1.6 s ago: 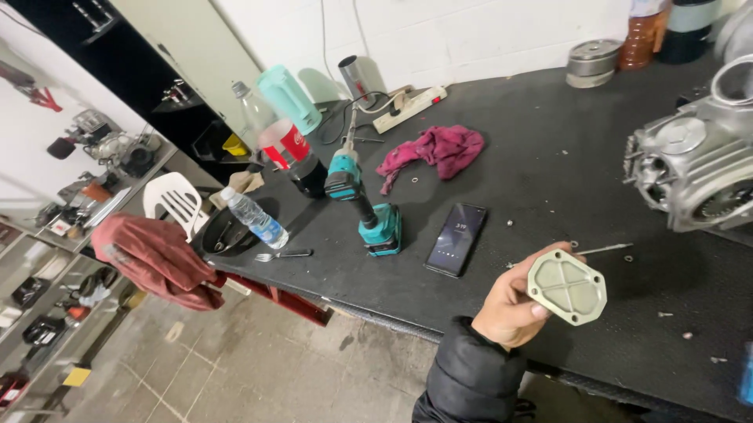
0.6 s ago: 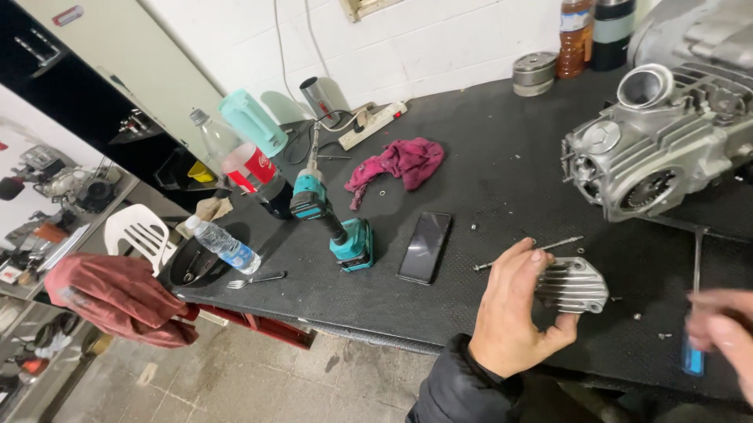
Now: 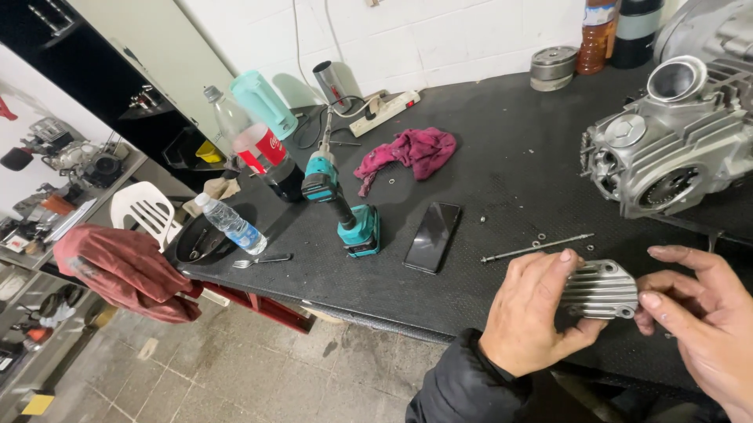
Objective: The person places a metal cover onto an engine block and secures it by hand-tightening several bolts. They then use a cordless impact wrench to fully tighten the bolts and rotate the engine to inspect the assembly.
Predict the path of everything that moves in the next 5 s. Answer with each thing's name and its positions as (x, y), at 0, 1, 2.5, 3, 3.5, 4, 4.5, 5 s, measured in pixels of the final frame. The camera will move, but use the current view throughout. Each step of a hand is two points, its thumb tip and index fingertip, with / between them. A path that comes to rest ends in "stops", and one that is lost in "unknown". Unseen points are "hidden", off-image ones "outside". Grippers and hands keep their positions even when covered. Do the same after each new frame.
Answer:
finned metal cover: (598, 289) (590, 179) (599, 173) stops
long steel bolt: (538, 248) (538, 248) (549, 250) (613, 315) (549, 274) (492, 240) (494, 253) (491, 272)
left hand: (595, 317)/(567, 257) (602, 201)/(559, 152) (505, 273)/(498, 258) (529, 325)/(522, 314) (490, 313)/(484, 304) (474, 277)/(465, 264) (467, 283)/(458, 278) (478, 290)/(466, 285)
right hand: (652, 297)/(660, 263) (726, 340)/(730, 330) (717, 344)/(714, 339) (647, 356)/(635, 330) (567, 266)/(544, 274) (557, 227)/(538, 240) (553, 244)/(536, 251) (572, 258)/(554, 270)

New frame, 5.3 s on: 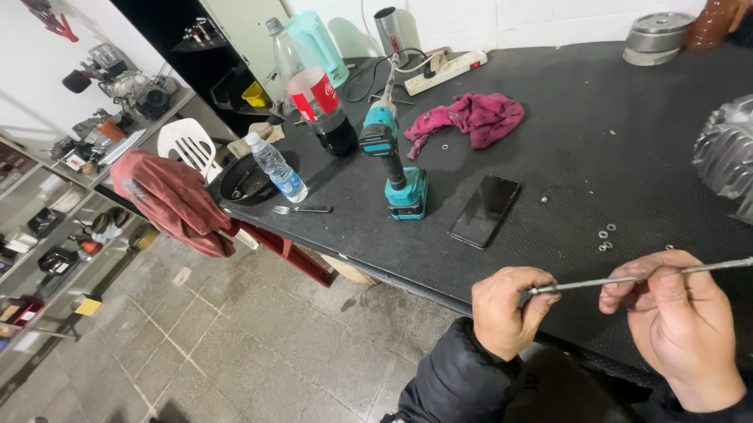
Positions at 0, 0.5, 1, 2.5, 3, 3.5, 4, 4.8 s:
long steel bolt: (641, 277) (644, 279) (657, 281) (676, 226) (721, 225) (714, 221) (708, 219) (730, 225)
left hand: (558, 292)/(542, 281) (559, 294)/(543, 280) (554, 296)/(547, 283) (625, 240)/(606, 244) (743, 228)/(715, 223) (729, 219)/(709, 220) (717, 218)/(696, 225) (714, 224)/(699, 242)
right hand: (666, 272)/(637, 282) (666, 273)/(638, 282) (669, 276)/(645, 280) outside/(747, 383) outside outside outside outside

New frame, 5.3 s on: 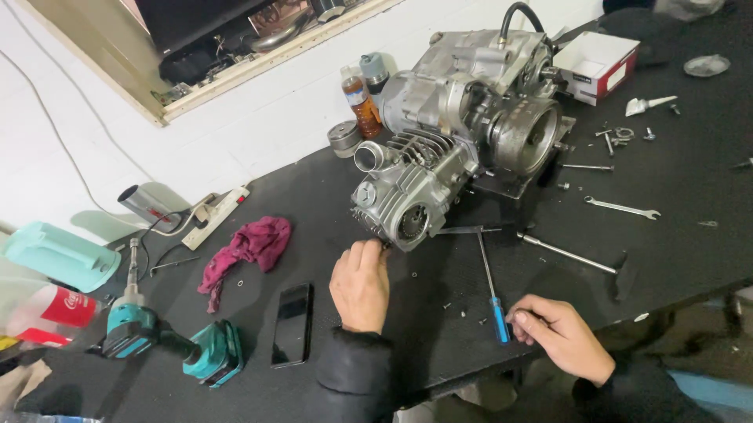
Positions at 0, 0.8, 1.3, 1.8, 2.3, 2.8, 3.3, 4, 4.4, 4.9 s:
small metal washer: (371, 279) (371, 279) (371, 279) (371, 279) (371, 279) (371, 279) (371, 279) (364, 259) (359, 247) (353, 229)
left hand: (385, 251)/(379, 248) (376, 252)/(370, 251) (379, 254)/(368, 251) (378, 256)/(368, 249) (380, 253)/(369, 255) (384, 255)/(368, 250) (370, 262)/(356, 256) (375, 278)/(363, 271) (360, 250)/(360, 249) (353, 230)/(350, 228)
right hand: (518, 317)/(511, 325) (517, 317)/(510, 319) (520, 316)/(511, 322) (522, 318)/(513, 323) (522, 318)/(513, 322) (523, 315)/(515, 320) (524, 313)/(516, 318) (539, 300)/(531, 305) (543, 290)/(536, 297) (535, 297)/(531, 303)

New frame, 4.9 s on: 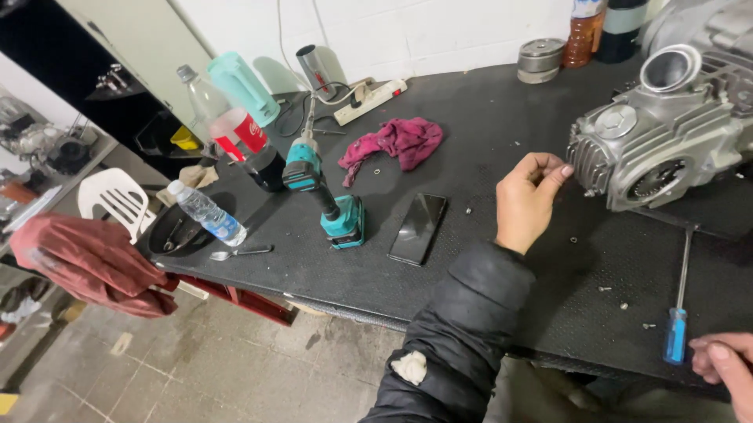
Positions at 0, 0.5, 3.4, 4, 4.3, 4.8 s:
small metal washer: (573, 240) (573, 240) (563, 168) (561, 171) (564, 167) hidden
left hand: (568, 167)/(561, 165) (553, 176)/(548, 166) (552, 170)/(544, 173) (554, 177)/(551, 178) (559, 174)/(555, 176) (564, 185)/(553, 164)
right hand: (718, 347)/(702, 350) (714, 351)/(697, 350) (743, 348)/(745, 357) (744, 350)/(730, 353) (738, 352)/(721, 350) (720, 360)/(705, 358)

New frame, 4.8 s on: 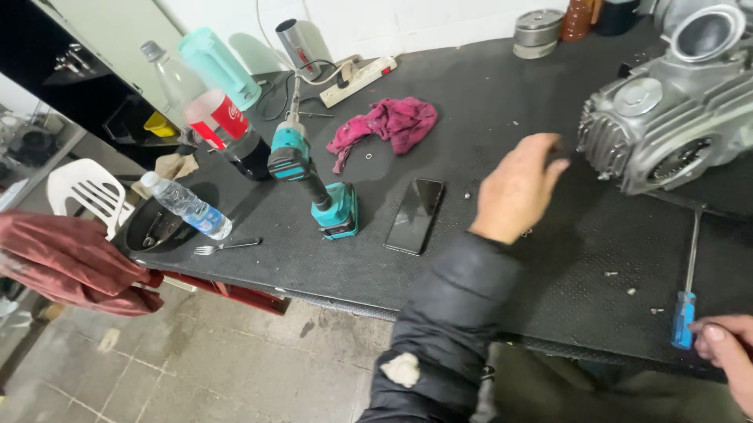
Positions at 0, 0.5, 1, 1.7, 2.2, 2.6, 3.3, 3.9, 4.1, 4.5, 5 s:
small metal washer: hidden (530, 225) (560, 151) (598, 117) (602, 124) hidden hidden hidden hidden hidden hidden
small metal washer: (525, 235) (525, 235) (525, 235) (525, 235) (525, 235) (533, 229) (551, 147) (590, 120) (595, 123) (605, 113) hidden
left hand: (568, 163)/(556, 141) (528, 230)/(535, 219) (563, 155)/(553, 153) (593, 125)/(588, 112) (597, 133)/(598, 103) (535, 236)/(522, 221) (551, 158)/(547, 146) (584, 124)/(576, 118) (587, 128)/(583, 115) (589, 121)/(590, 104) (615, 96)/(606, 115)
right hand: (715, 336)/(700, 334) (705, 338)/(691, 336) (700, 334)/(691, 331) (698, 336)/(688, 333) (697, 338)/(687, 335) (703, 333)/(693, 332) (696, 331)/(686, 329) (689, 333)/(682, 326) (690, 336)/(681, 329) stops

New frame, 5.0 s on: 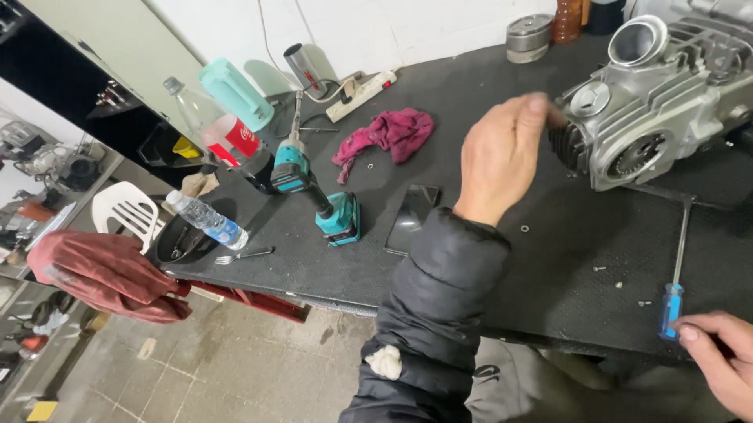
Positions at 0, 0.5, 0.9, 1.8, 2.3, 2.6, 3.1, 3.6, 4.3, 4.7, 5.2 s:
small metal washer: (525, 228) (525, 228) (525, 228) (560, 182) (593, 141) (598, 144) hidden hidden hidden hidden hidden
small cap nut: (461, 193) (461, 193) (461, 193) (461, 193) (461, 193) (461, 193) hidden hidden (581, 142) (574, 144) (582, 147)
left hand: (547, 95)/(551, 111) (544, 95)/(570, 110) (536, 200)/(525, 191) (531, 224)/(521, 215) (586, 143)/(578, 134) (592, 149)/(583, 139) (480, 211)/(475, 199) (475, 191)/(471, 188) (584, 145)/(580, 136) (579, 148)/(574, 145) (586, 152)/(578, 149)

